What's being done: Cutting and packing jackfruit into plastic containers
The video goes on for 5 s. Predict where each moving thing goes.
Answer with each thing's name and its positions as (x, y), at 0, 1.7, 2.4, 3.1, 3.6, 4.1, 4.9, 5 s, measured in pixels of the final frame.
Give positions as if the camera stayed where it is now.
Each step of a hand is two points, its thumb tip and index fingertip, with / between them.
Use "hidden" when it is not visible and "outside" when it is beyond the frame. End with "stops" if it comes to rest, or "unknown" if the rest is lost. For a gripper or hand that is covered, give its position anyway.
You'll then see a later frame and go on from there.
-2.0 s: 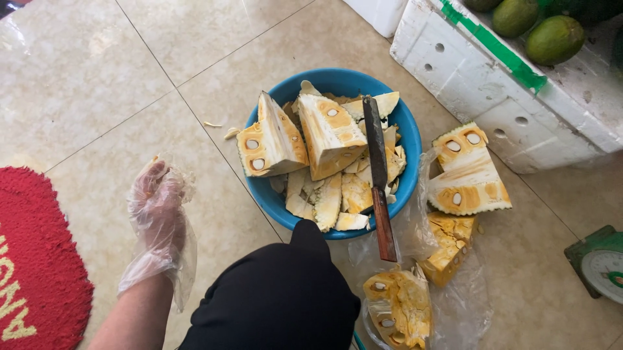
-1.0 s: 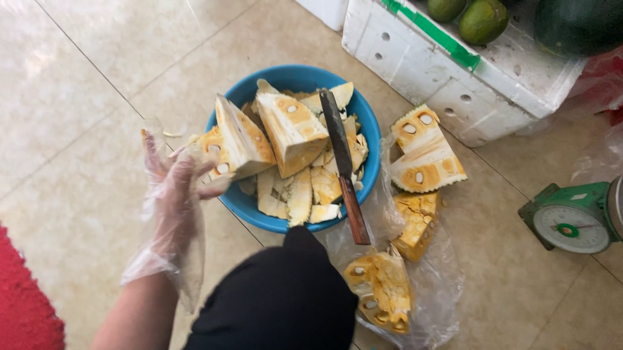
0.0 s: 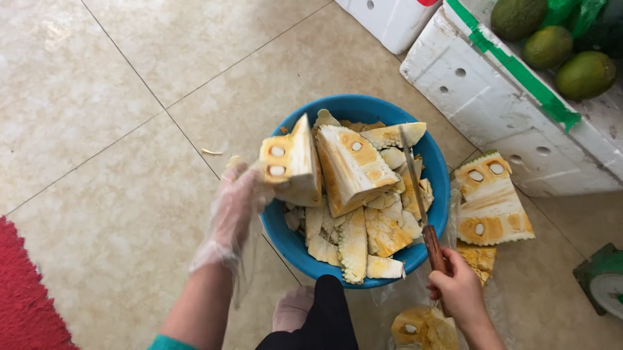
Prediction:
large knife with wooden handle: (424, 220) (440, 251) (443, 267) (444, 260) (411, 219) stops
left hand: (261, 172)/(248, 164) (198, 156)/(200, 152) (329, 244)/(327, 236) (343, 137)/(332, 146) (368, 125)/(375, 129) (363, 156)/(379, 160) (540, 141)/(497, 153) (538, 134)/(499, 149)
right hand: (433, 280)/(437, 252) (429, 320)/(443, 304) (413, 332)/(421, 320) (422, 311)/(427, 302) (405, 273)/(413, 243) (473, 267)/(471, 252) (547, 223)/(525, 225) (547, 214)/(526, 215)

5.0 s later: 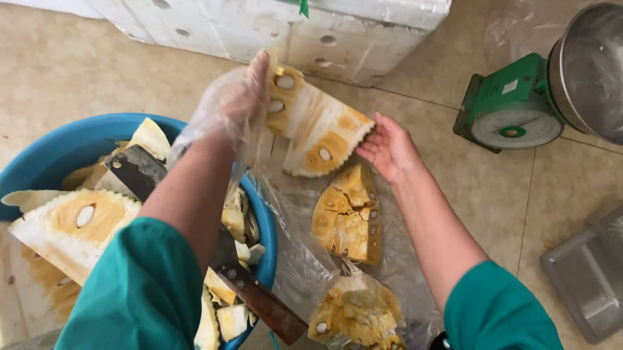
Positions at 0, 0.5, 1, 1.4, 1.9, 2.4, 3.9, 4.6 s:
large knife with wooden handle: (212, 248) (212, 248) (210, 243) (264, 266) (257, 319) (266, 319) (189, 341) (170, 305)
jackfruit wedge with one exposed seed: (78, 233) (78, 233) (78, 233) (109, 249) (97, 317) (132, 298) (149, 277) (162, 246)
left hand: (262, 46)/(265, 81) (113, 89)/(111, 115) outside outside outside outside/(5, 286) (109, 337)/(70, 244) (137, 297)/(106, 225)
right hand: (374, 114)/(369, 118) (402, 196)/(407, 185) (252, 307)/(250, 262) (279, 316)/(286, 293) outside/(277, 327) outside/(291, 311) outside (243, 345)/(162, 325)

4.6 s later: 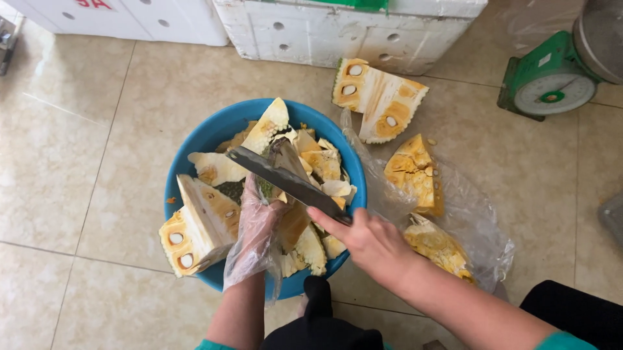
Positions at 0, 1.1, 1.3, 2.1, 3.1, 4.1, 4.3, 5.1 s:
large knife with wooden handle: (316, 199) (345, 220) (328, 229) (314, 230) (318, 221) (312, 231) (312, 230) (291, 206)
jackfruit wedge with one exposed seed: (287, 185) (278, 214) (271, 215) (281, 204) (287, 206) (261, 192) (259, 190) (267, 182)
left hand: (286, 205)/(264, 160) (278, 219)/(239, 195) (274, 219)/(230, 196) (282, 226)/(251, 184) (290, 222)/(246, 186) (255, 203)/(239, 184) (254, 202)/(239, 183) (256, 193)/(248, 184)
right hand: (362, 231)/(314, 210) (363, 263)/(351, 219) (358, 275)/(341, 235) (360, 262)/(309, 240) (340, 271)/(322, 225) (340, 274)/(326, 240) (341, 271)/(325, 239) (333, 245)/(287, 214)

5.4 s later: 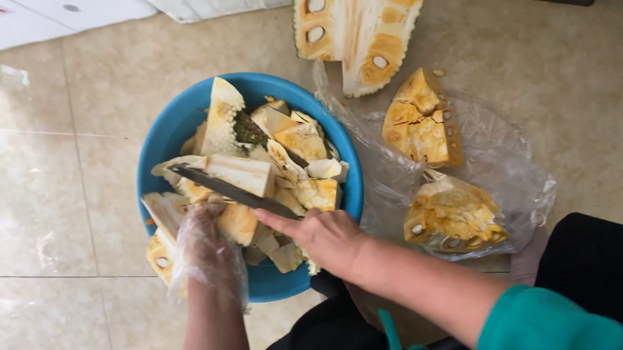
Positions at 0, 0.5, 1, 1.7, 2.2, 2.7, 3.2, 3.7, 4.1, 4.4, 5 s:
large knife with wooden handle: (268, 206) (300, 215) (266, 195) (326, 210) (355, 225) (351, 249) (333, 237) (313, 228) (320, 234) (352, 209) (338, 261)
jackfruit wedge with one exposed seed: (231, 192) (236, 192) (234, 186) (192, 203) (266, 209) (269, 209) (275, 206) (276, 207) (274, 209) (260, 221) (273, 225)
left hand: (231, 200)/(218, 191) (231, 199)/(202, 173) (233, 201)/(203, 179) (231, 218)/(136, 221) (255, 228)/(227, 202) (244, 215)/(222, 208) (253, 219)/(224, 210) (254, 216)/(223, 203) (264, 220)/(231, 209) (239, 232)/(247, 209) (251, 238)/(259, 216)
right hand: (309, 225)/(261, 211) (332, 232)/(285, 212) (311, 213)/(263, 197) (344, 251)/(316, 182) (374, 257)/(343, 205) (399, 309)/(379, 270) (383, 278)/(351, 258) (367, 277)/(323, 245) (374, 265)/(324, 235) (375, 254)/(343, 201) (405, 310)/(356, 277)

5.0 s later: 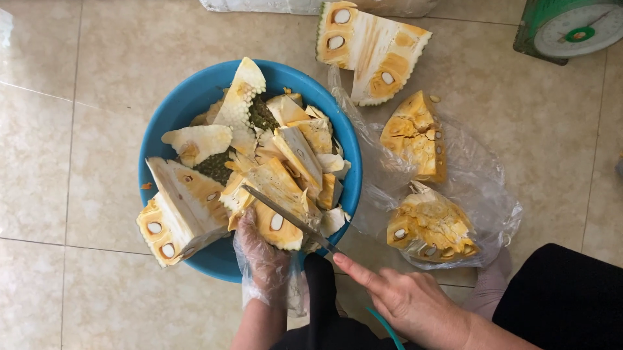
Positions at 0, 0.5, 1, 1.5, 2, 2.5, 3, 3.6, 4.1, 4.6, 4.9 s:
large knife with wooden handle: (326, 245) (320, 236) (323, 225) (323, 214) (329, 217) (349, 247) (336, 238) (325, 225) (323, 240) (336, 192) (355, 209)
jackfruit wedge with one exposed seed: (271, 204) (277, 199) (283, 199) (281, 193) (277, 199) (260, 213) (259, 214) (259, 214) (261, 219) stops
left hand: (249, 210)/(257, 194) (262, 208)/(232, 194) (270, 209)/(233, 195) (265, 200)/(231, 191) (258, 203)/(237, 190) (238, 220)/(247, 196) (237, 217)/(251, 199) (238, 218)/(253, 200) (245, 222)/(257, 202) (240, 219)/(249, 204) (204, 236)/(247, 211)
right hand: (380, 297)/(341, 260) (363, 285)/(321, 244) (381, 279)/(329, 238) (380, 261)/(322, 223) (366, 265)/(329, 218) (366, 280)/(354, 231) (345, 261)/(336, 214) (331, 245)/(324, 200) (324, 257)/(322, 211) (370, 221)/(334, 204) (381, 256)/(383, 217)

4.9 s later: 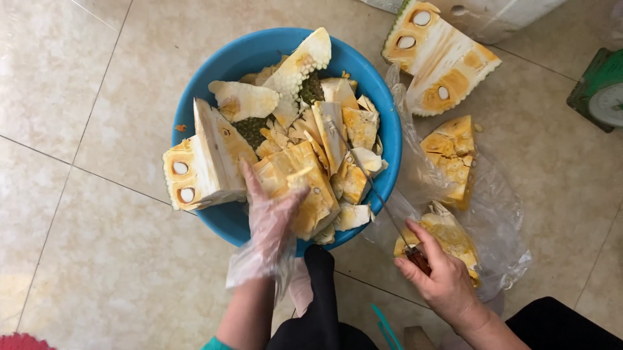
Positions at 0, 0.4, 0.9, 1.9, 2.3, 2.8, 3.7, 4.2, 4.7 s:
large knife with wooden handle: (385, 207) (421, 213) (382, 217) (369, 214) (356, 183) (396, 194) (381, 175) (389, 169) (349, 199)
jackfruit wedge with one exposed seed: (296, 190) (301, 190) (289, 150) (319, 185) (294, 165) (321, 146) (314, 146) (322, 145) (294, 172)
left hand: (233, 190)/(279, 178) (286, 187)/(247, 177) (292, 198)/(262, 192) (327, 224)/(301, 152) (325, 185)/(294, 127) (327, 187)/(296, 121) (323, 189)/(290, 124) (323, 189)/(289, 126) (309, 191)/(262, 145)
right hand: (400, 260)/(409, 223) (415, 260)/(417, 258) (383, 251)/(391, 258) (374, 242)/(376, 239) (363, 205)/(370, 203) (426, 239)/(430, 220) (408, 197)/(412, 202) (410, 187)/(424, 203) (366, 208)/(381, 232)

